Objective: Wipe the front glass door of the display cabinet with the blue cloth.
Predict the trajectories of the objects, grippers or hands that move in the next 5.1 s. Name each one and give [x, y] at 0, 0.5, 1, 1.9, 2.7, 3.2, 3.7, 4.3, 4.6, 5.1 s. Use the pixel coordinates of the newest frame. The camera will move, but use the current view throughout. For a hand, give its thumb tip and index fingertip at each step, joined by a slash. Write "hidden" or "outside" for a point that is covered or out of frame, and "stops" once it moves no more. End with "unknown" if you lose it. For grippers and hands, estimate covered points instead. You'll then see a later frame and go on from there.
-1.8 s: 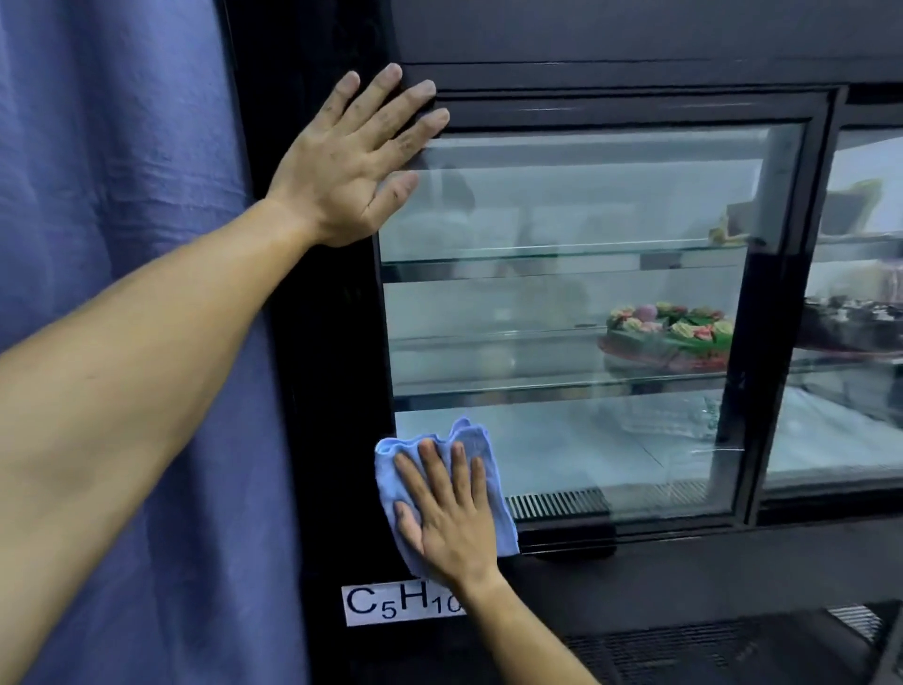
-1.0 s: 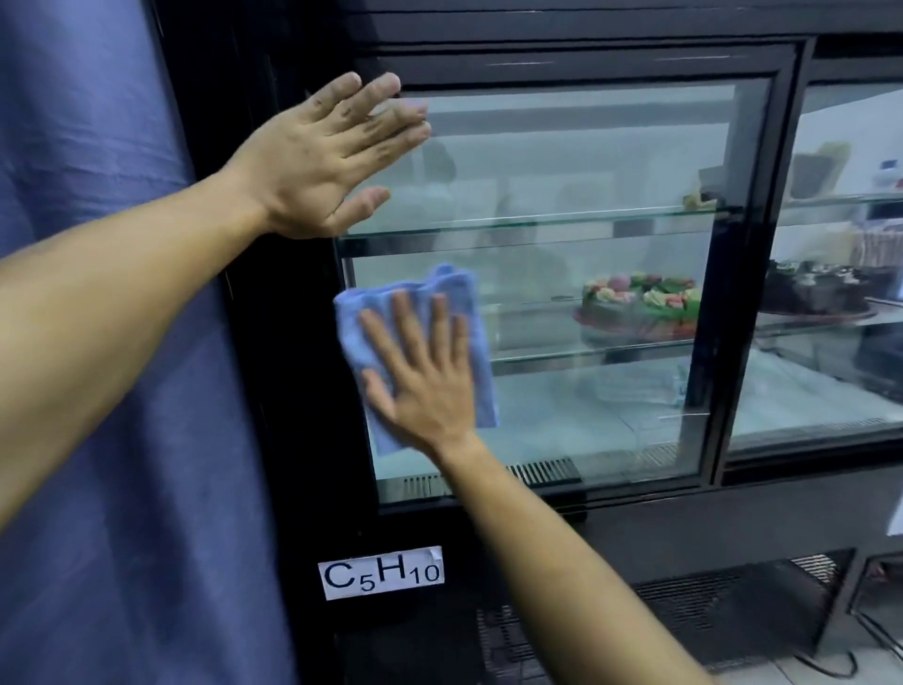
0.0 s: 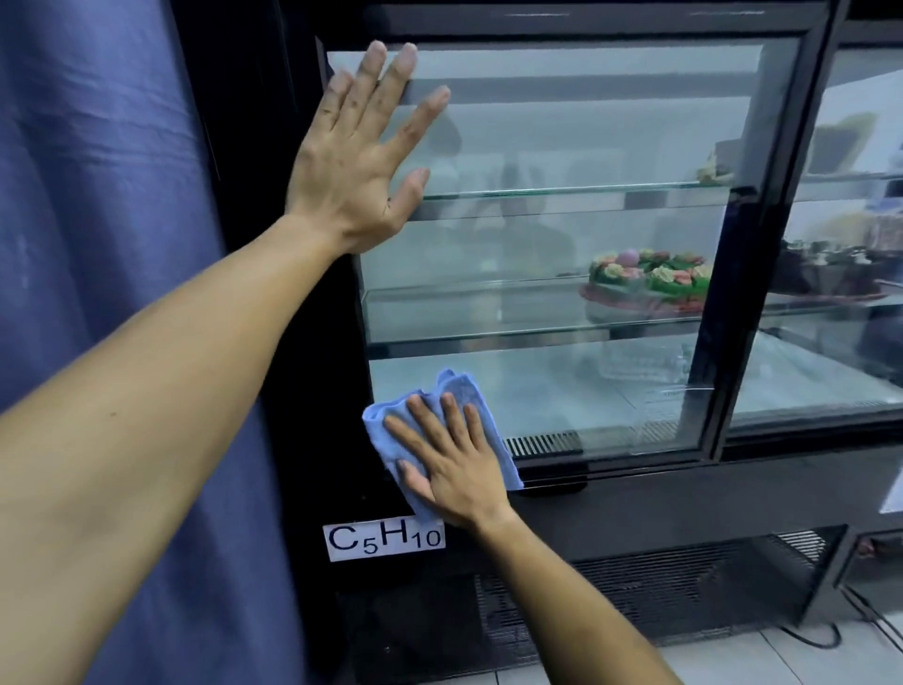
blue cloth: [439, 442] [541, 377] [686, 331] [439, 398] [384, 453] [383, 464] [381, 475] [394, 474] [481, 463] [541, 469]
left hand: [418, 163]/[432, 81] [415, 177]/[422, 100] [441, 225]/[463, 158] [445, 221]/[467, 153] [445, 237]/[467, 163] stops
right hand: [403, 453]/[395, 407] [500, 350]/[532, 314] [684, 294]/[723, 287] [393, 398]/[408, 347] [353, 448]/[366, 396] unknown

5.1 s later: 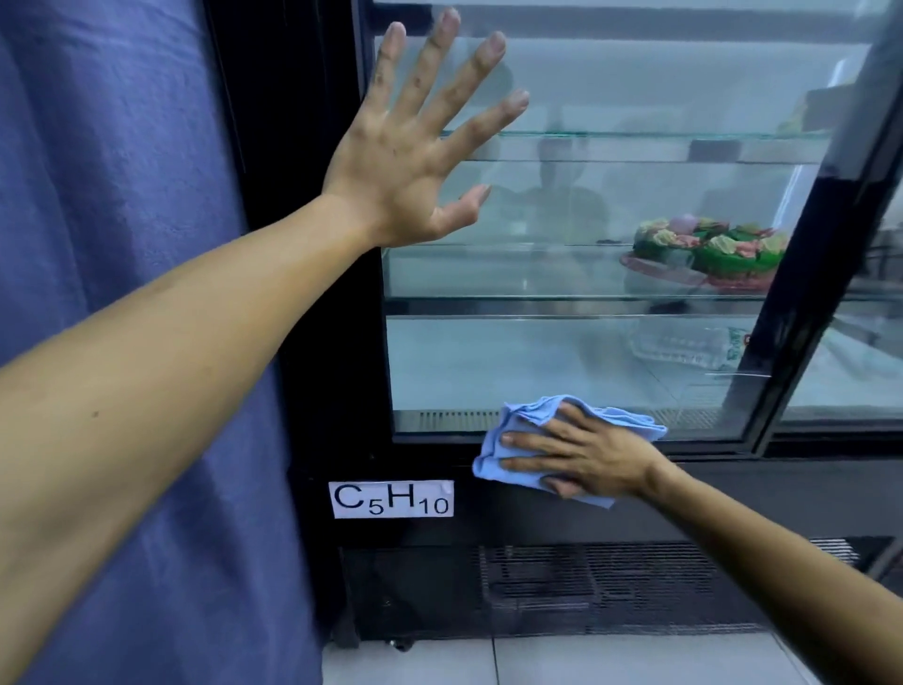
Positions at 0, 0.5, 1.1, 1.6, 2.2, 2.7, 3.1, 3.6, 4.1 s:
blue cloth: [562, 446] [460, 399] [570, 430] [433, 432] [471, 415] [576, 383] [667, 356] [790, 319] outside
left hand: [481, 179]/[513, 74] [480, 183]/[514, 81] [481, 177]/[509, 78] [482, 178]/[511, 79] [484, 193]/[525, 103] [485, 192]/[519, 100] stops
right hand: [539, 463]/[501, 439] [423, 429]/[398, 379] [515, 445]/[511, 402] [397, 448]/[390, 405] [428, 420]/[435, 372] unknown

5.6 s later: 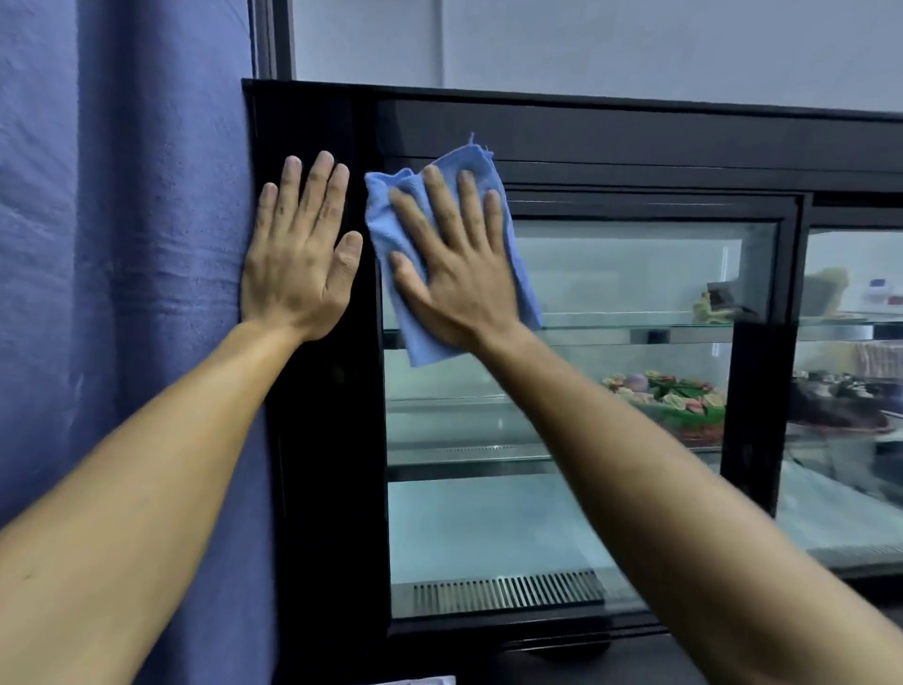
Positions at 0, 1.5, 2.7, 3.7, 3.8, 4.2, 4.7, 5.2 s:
blue cloth: [449, 254] [780, 191] [867, 184] outside [847, 274] outside outside outside
left hand: [346, 230]/[329, 167] [592, 208]/[578, 138] [744, 187]/[729, 114] [770, 201]/[754, 123] [769, 203]/[762, 132] [827, 253]/[846, 206] [814, 245]/[802, 209] [804, 240]/[793, 206]
right hand: [402, 249]/[412, 190] [739, 167]/[773, 114] [830, 155]/[868, 109] outside [818, 244]/[848, 202] outside outside [874, 263]/[889, 217]

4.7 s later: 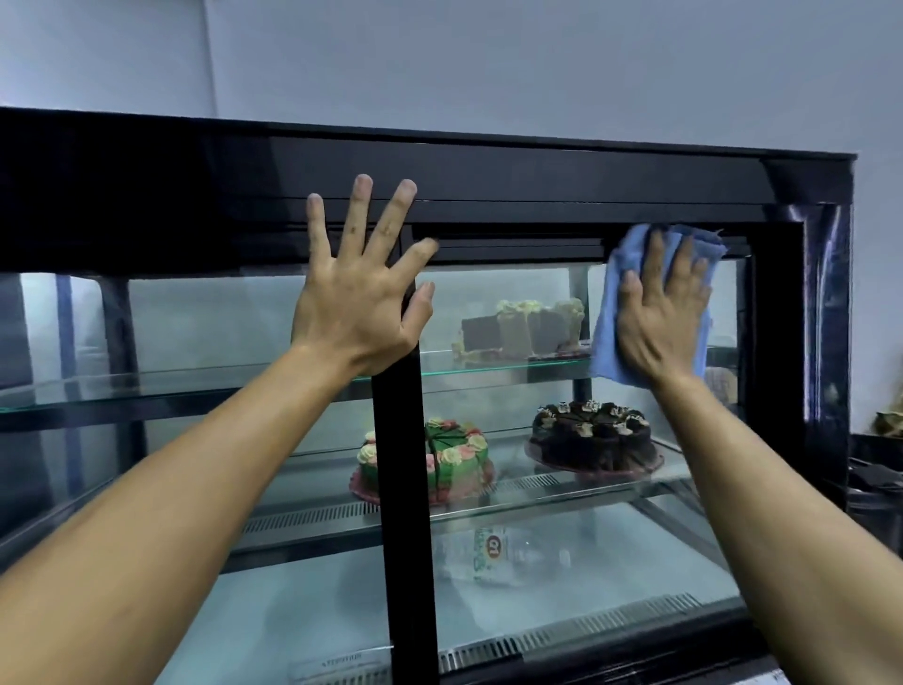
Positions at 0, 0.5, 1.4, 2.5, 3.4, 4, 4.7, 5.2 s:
blue cloth: [656, 304] [568, 316] [687, 344] [497, 421] [693, 412] [613, 450] [630, 449] [487, 521]
left hand: [425, 284]/[424, 242] [410, 280]/[412, 239] [418, 281]/[424, 242] [445, 303]/[469, 260] [452, 342]/[494, 301] [467, 347]/[513, 297] [475, 337]/[515, 291] [494, 353]/[534, 308]
right hand: [632, 274]/[660, 240] [526, 299]/[542, 248] [654, 319]/[678, 278] [446, 423]/[445, 368] [664, 386]/[690, 346] [580, 426]/[590, 382] [596, 427]/[602, 382] [436, 512]/[440, 461]

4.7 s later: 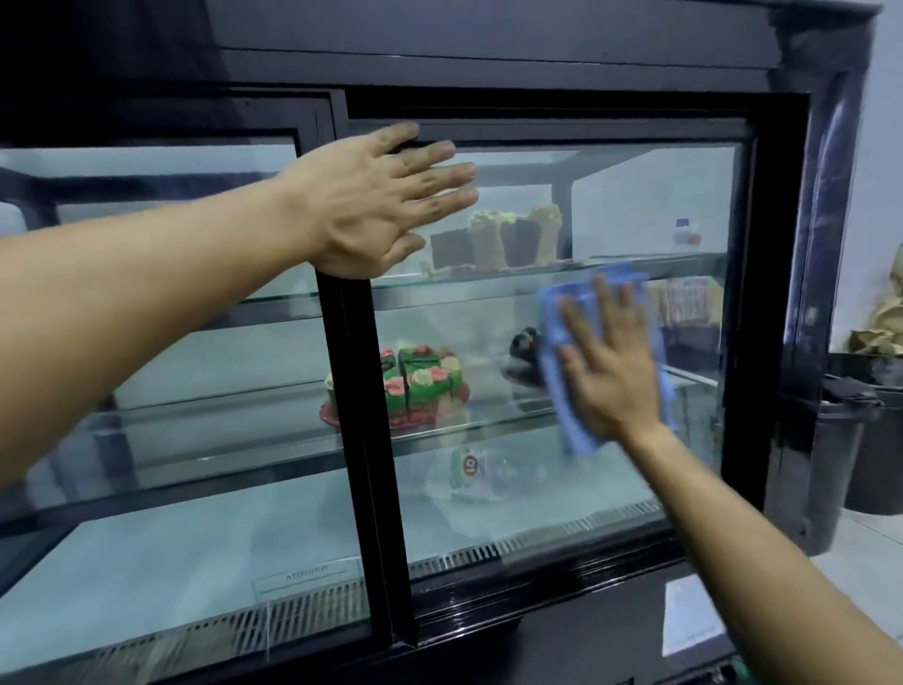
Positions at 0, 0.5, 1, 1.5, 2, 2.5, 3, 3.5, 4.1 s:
blue cloth: [604, 357] [452, 435] [571, 425] [679, 416] [669, 417] [533, 423] [458, 530] [541, 542] [654, 383]
left hand: [430, 235]/[476, 179] [454, 254]/[498, 200] [472, 263]/[503, 193] [472, 270]/[505, 195] [476, 290]/[518, 215] [479, 312]/[525, 249] [483, 322]/[526, 250] [493, 351]/[534, 268] [500, 350]/[536, 268]
right hand: [569, 338]/[576, 289] [399, 429]/[401, 377] [562, 383]/[599, 364] [678, 380]/[701, 372] [651, 388]/[682, 347] [497, 406]/[504, 360] [411, 516]/[421, 463] [553, 494]/[581, 497] [661, 348]/[704, 346]

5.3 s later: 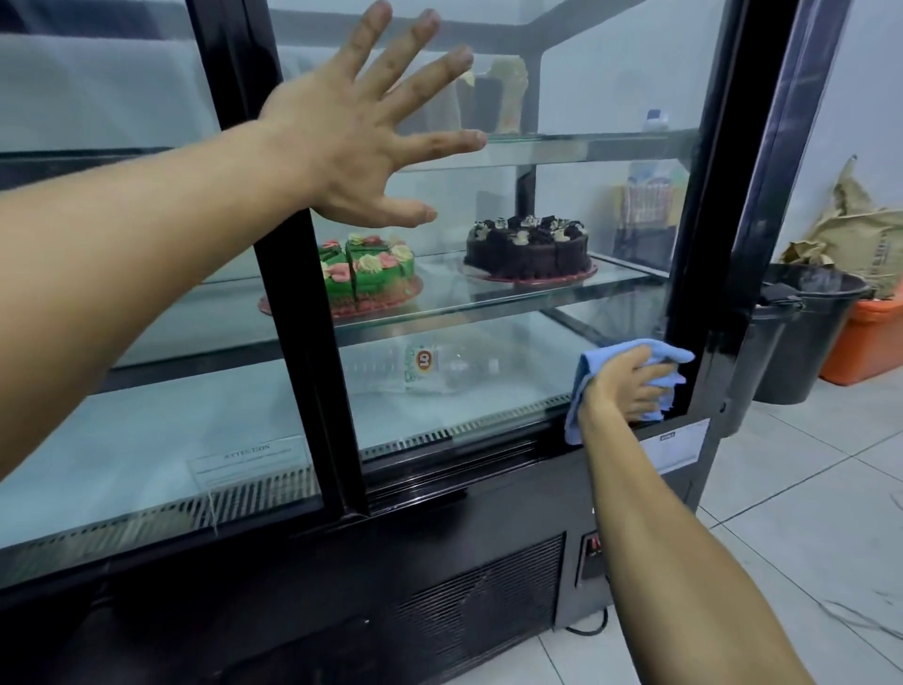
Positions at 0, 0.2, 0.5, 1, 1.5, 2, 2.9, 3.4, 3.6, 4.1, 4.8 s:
blue cloth: [625, 386] [500, 341] [422, 433] [436, 455] [439, 454] [433, 455] [433, 460] [646, 363] [571, 408] [552, 291] [631, 30]
left hand: [449, 211]/[495, 107] [453, 208]/[495, 112] [447, 184]/[492, 111] [447, 183]/[491, 108] [444, 182]/[490, 110] [443, 183]/[489, 111] [440, 190]/[490, 115] [437, 186]/[489, 115] [441, 189]/[489, 111] [445, 162]/[480, 105] outside
right hand: [654, 357]/[672, 373] [485, 307]/[533, 286] [382, 467]/[365, 425] [413, 492]/[380, 473] [425, 484]/[388, 460] [410, 499]/[375, 482] [410, 501]/[374, 479] [640, 343]/[667, 331] [579, 365]/[608, 392] [535, 243]/[586, 262] outside

